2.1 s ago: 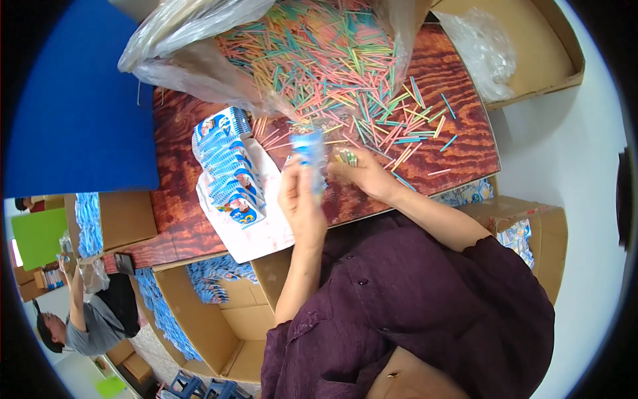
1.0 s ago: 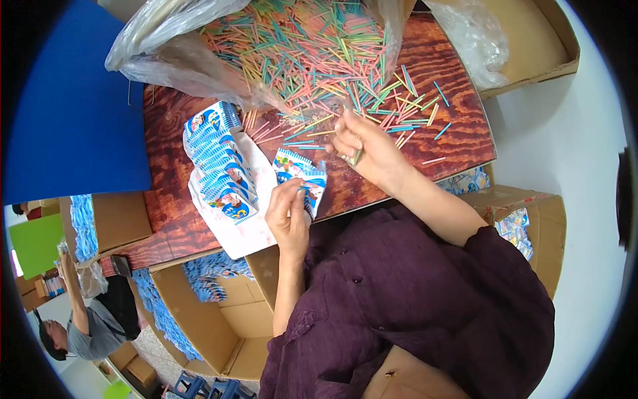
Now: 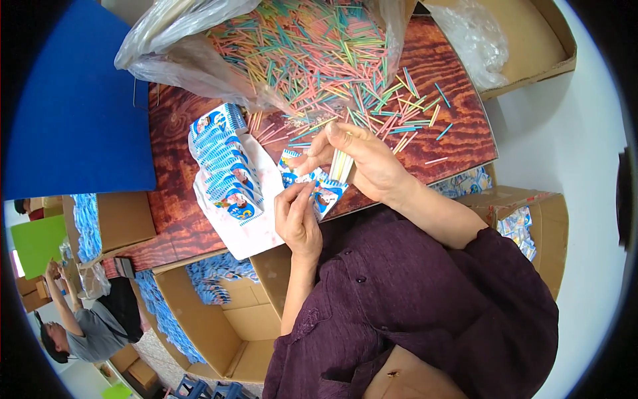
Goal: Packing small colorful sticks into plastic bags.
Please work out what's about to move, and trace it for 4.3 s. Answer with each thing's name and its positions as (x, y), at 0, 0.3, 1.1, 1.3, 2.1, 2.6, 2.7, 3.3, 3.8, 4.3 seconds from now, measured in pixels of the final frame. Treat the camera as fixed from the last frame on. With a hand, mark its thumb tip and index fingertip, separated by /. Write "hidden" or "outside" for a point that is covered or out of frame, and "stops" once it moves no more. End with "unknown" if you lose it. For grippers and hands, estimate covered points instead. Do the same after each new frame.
blue and white printed packet: (326, 196) (326, 192) (332, 192) (326, 193) (302, 198) (239, 206) stops
blue and white printed packet: (293, 170) (293, 170) (293, 170) (293, 170) (293, 170) (293, 170) (293, 170) (299, 167) (305, 177) (304, 169)
bunch of colorful sticks: (341, 166) (347, 147) (349, 159) (335, 172) hidden hidden hidden hidden hidden hidden
left hand: (307, 195)/(309, 187) (311, 195)/(312, 192) (311, 197)/(312, 193) (306, 200)/(308, 198) (300, 207)/(293, 194) (232, 210)/(224, 208) (227, 200)/(209, 200) (298, 200)/(293, 193) (291, 180)/(289, 181) (285, 176)/(285, 161)
right hand: (336, 122)/(313, 150) (353, 102)/(324, 124) (329, 148)/(307, 163) (319, 192)/(302, 148) (331, 201)/(292, 175) (311, 206)/(293, 188) (308, 186)/(301, 169) (311, 155)/(319, 152) (313, 162)/(317, 155) (317, 156)/(317, 149)

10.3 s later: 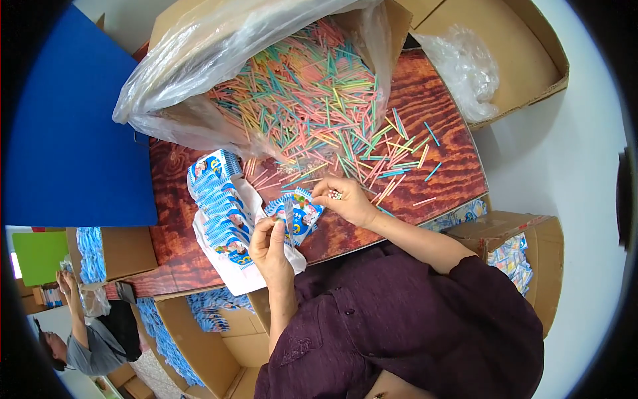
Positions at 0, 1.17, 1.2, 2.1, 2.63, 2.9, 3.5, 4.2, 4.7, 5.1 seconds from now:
blue and white printed packet: (284, 217) (307, 233) (307, 233) (301, 240) (236, 252) (236, 252) (237, 257) stops
blue and white printed packet: (306, 212) (306, 212) (306, 212) (306, 212) (306, 212) (306, 212) (318, 200) (327, 216) (305, 214) (298, 216)
bunch of colorful sticks: (335, 195) (320, 201) (321, 201) (308, 239) hidden hidden hidden hidden hidden hidden
left hand: (279, 224)/(278, 221) (298, 230)/(297, 227) (297, 230)/(297, 227) (299, 245)/(288, 234) (237, 254)/(230, 249) (236, 246)/(219, 247) (284, 226)/(275, 217) (308, 217)/(306, 223) (292, 218)/(292, 221) (286, 220)/(290, 220)
right hand: (314, 201)/(315, 199) (318, 159)/(289, 185) (321, 160)/(291, 186) (318, 247)/(285, 213) (307, 253)/(286, 237) (315, 233)/(304, 220) (328, 183)/(333, 181) (329, 199)/(333, 196) (353, 90)/(348, 81) (355, 79)/(349, 71)

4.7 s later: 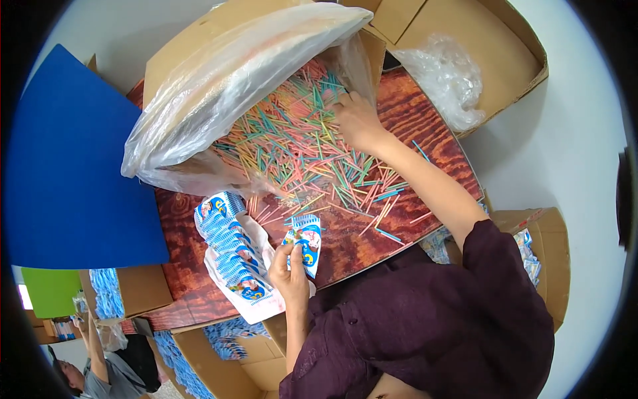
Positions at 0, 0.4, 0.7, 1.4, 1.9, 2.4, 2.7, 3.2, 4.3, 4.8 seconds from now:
blue and white printed packet: (307, 245) (301, 247) (304, 249) (304, 254) (337, 254) (281, 275) (287, 274) (296, 271) (303, 265) (246, 291)
bunch of colorful sticks: hidden hidden (318, 87) (335, 90) (336, 162) (335, 233) (340, 238) (343, 240) (305, 262) hidden
left hand: (296, 248)/(297, 251) (292, 250)/(295, 250) (295, 251)/(298, 250) (295, 256)/(298, 256) (321, 252)/(320, 248) (278, 276)/(285, 274) (282, 274)/(286, 272) (288, 272)/(292, 269) (298, 274)/(295, 265) (240, 292)/(240, 290)
right hand: (340, 120)/(335, 111) (342, 107)/(335, 100) (320, 98)/(323, 101) (327, 101)/(328, 107) (319, 241)/(318, 248) (319, 244)/(321, 244) (321, 247)/(322, 245) (323, 246)/(325, 244) (312, 281)/(286, 242) (307, 279)/(289, 262)

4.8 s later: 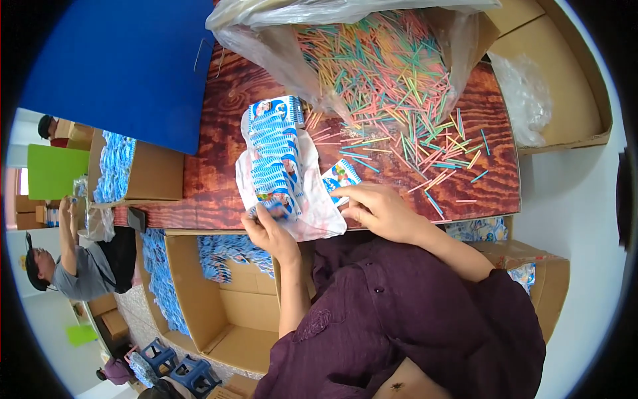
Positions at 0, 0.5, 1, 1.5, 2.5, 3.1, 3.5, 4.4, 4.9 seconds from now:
blue and white printed packet: (341, 180) (348, 177) (347, 178) (342, 180) (369, 194) (357, 184) (354, 184) (353, 132) (353, 124)
bunch of colorful sticks: hidden hidden hidden hidden hidden hidden hidden (378, 124) (426, 73)
left hand: (263, 207)/(263, 206) (341, 187)/(336, 180) (338, 182)/(331, 180) (338, 185)/(329, 178) (359, 191)/(351, 197) (342, 190)/(340, 188) (341, 191)/(340, 188) (339, 139)/(346, 136) (342, 133)/(346, 128)
right hand: (346, 213)/(334, 189) (365, 182)/(361, 172) (364, 179)/(360, 172) (349, 180)/(352, 180) (366, 179)/(373, 180) (393, 86)/(397, 71) (398, 66)/(402, 56) (368, 128)/(369, 128) (415, 79)/(415, 87)

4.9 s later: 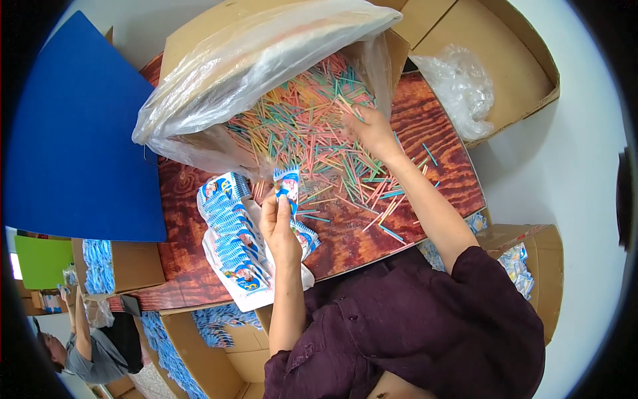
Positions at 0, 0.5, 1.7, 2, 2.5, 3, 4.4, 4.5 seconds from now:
blue and white printed packet: (287, 191) (319, 194) (313, 246) (325, 246) (330, 251) (327, 252) (246, 278) (246, 278)
blue and white printed packet: (306, 240) (306, 240) (306, 240) (306, 240) (306, 240) (306, 240) (292, 242) (294, 240)
bunch of colorful sticks: (350, 110) hidden (347, 218) (329, 214) (329, 221) hidden hidden hidden
left hand: (282, 199)/(286, 192) (305, 201)/(307, 195) (300, 256)/(301, 249) (310, 257)/(309, 251) (315, 257)/(320, 251) (315, 253)/(317, 245) (302, 239)/(295, 233) (302, 237)/(296, 234)
right hand: (340, 121)/(343, 127) (315, 210)/(319, 212) (339, 186)/(327, 205) (331, 172)/(311, 193) (324, 183)/(308, 210) (310, 242)/(291, 227) (318, 239)/(310, 233) (319, 237)/(310, 231)

